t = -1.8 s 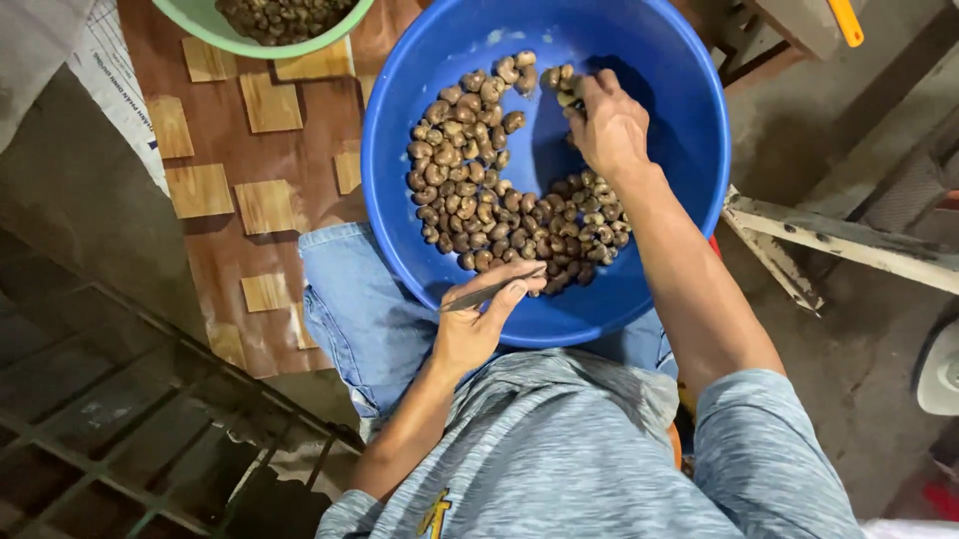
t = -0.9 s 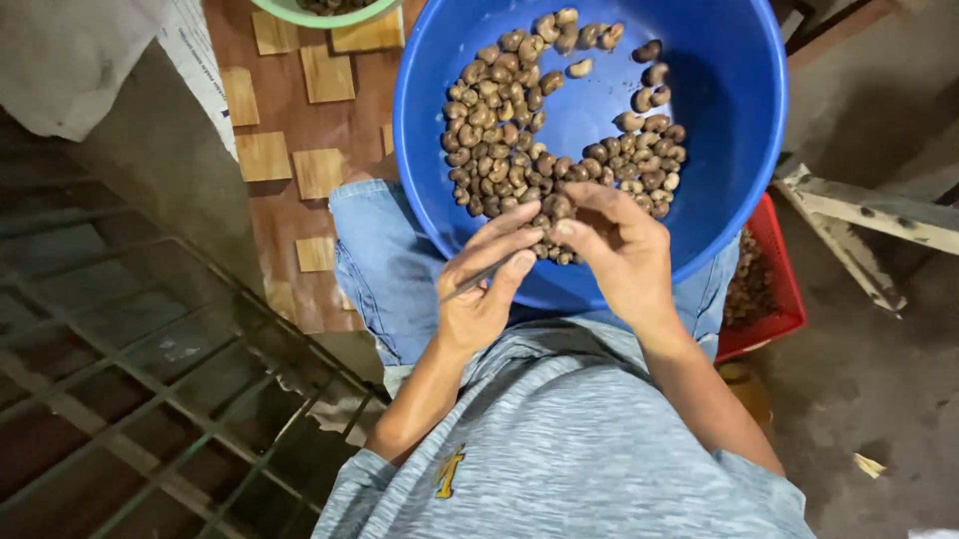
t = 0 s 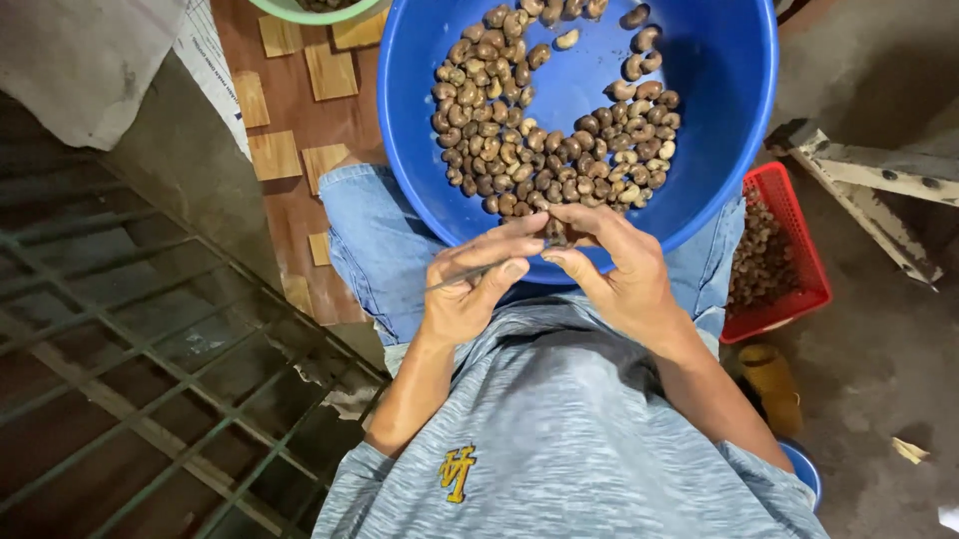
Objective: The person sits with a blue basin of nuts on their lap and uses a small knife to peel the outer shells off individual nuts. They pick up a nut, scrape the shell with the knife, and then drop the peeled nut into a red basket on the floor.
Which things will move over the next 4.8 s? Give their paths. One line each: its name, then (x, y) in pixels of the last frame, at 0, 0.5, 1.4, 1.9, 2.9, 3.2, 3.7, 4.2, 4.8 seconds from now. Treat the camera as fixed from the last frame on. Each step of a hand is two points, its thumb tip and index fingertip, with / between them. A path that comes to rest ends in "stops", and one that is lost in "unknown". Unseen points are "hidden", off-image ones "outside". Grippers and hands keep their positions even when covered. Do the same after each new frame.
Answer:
right hand: (555, 251)/(558, 204) (552, 251)/(555, 206) (554, 240)/(549, 200) (556, 241)/(555, 204) (552, 242)/(569, 213) (566, 233)/(578, 210) (569, 241)/(571, 214) (549, 255)/(556, 224) (561, 252)/(567, 225)

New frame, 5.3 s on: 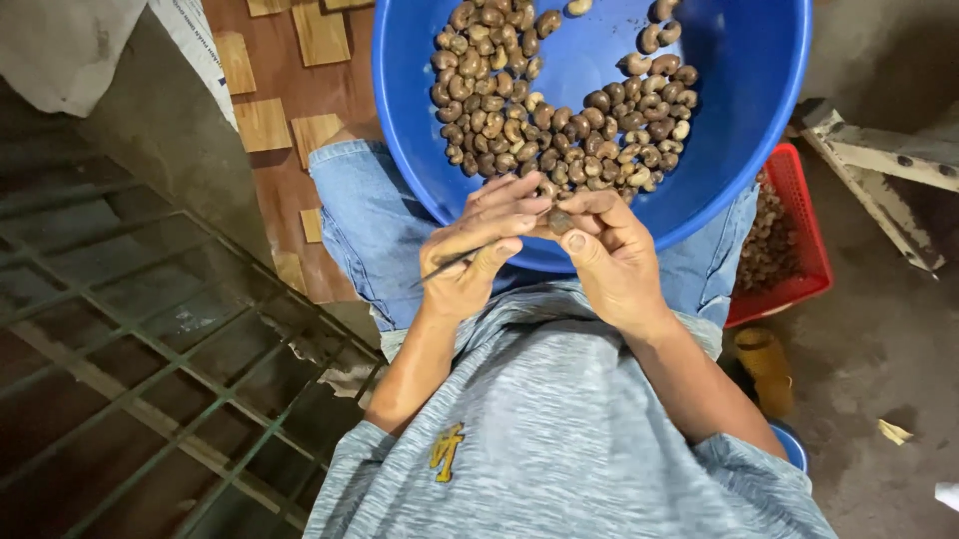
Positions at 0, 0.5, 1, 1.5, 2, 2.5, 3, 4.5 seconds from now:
small metal knife: (466, 256) (474, 255) (482, 246) (487, 251) (483, 243) (480, 241) (482, 236) (444, 233)
brown cashew nut: (559, 220) (562, 221) (565, 214) (563, 208) (562, 206) (562, 205) (564, 205) (592, 222)
left hand: (520, 234)/(538, 215) (529, 247)/(540, 225) (527, 235)/(539, 218) (534, 239)/(545, 219) (530, 226)/(543, 214) (522, 223)/(538, 210) (529, 215)/(543, 203) (495, 207)/(510, 195)
right hand: (570, 233)/(567, 206) (573, 232)/(571, 207) (572, 228)/(573, 203) (575, 226)/(577, 197) (571, 218)/(568, 192) (569, 218)/(568, 189) (571, 217)/(573, 189) (582, 243)/(600, 211)

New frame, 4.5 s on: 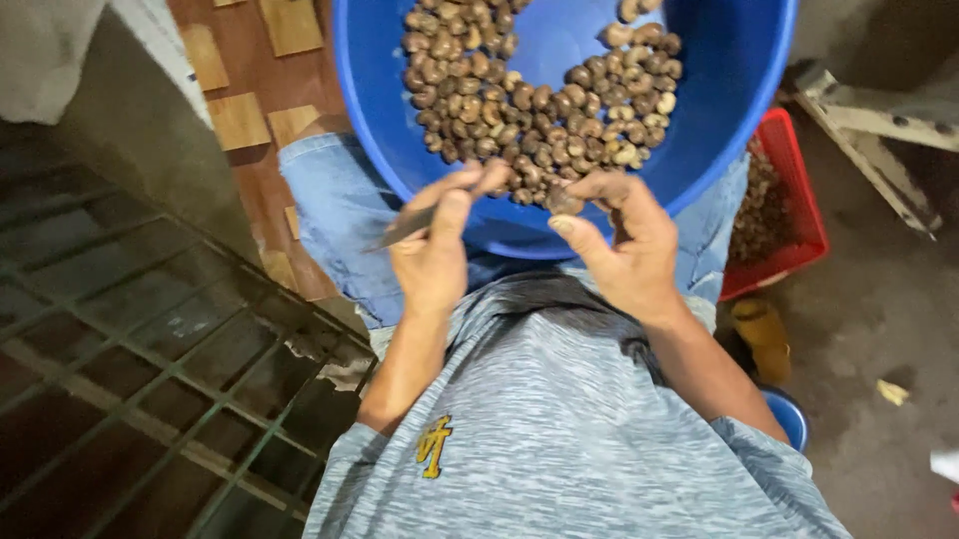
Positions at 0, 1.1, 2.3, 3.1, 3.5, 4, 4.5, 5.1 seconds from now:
small metal knife: (412, 225) (431, 212) (430, 218) (449, 254) (450, 251) (442, 247) stops
brown cashew nut: hidden hidden (517, 136) (545, 197) (541, 190) (533, 192) (534, 198) (532, 190)
left hand: (463, 193)/(478, 178) (470, 194)/(479, 172) (466, 190)/(473, 167) (509, 232)/(511, 205) (505, 224)/(513, 194) (499, 217)/(506, 190) (499, 226)/(513, 201) (502, 218)/(514, 195)
right hand: (556, 223)/(573, 189) (783, 251)/(833, 232) (534, 148)/(513, 131) (533, 215)/(529, 172) (536, 204)/(531, 165) (563, 199)/(540, 157) (555, 215)/(551, 172) (554, 211)/(550, 169)

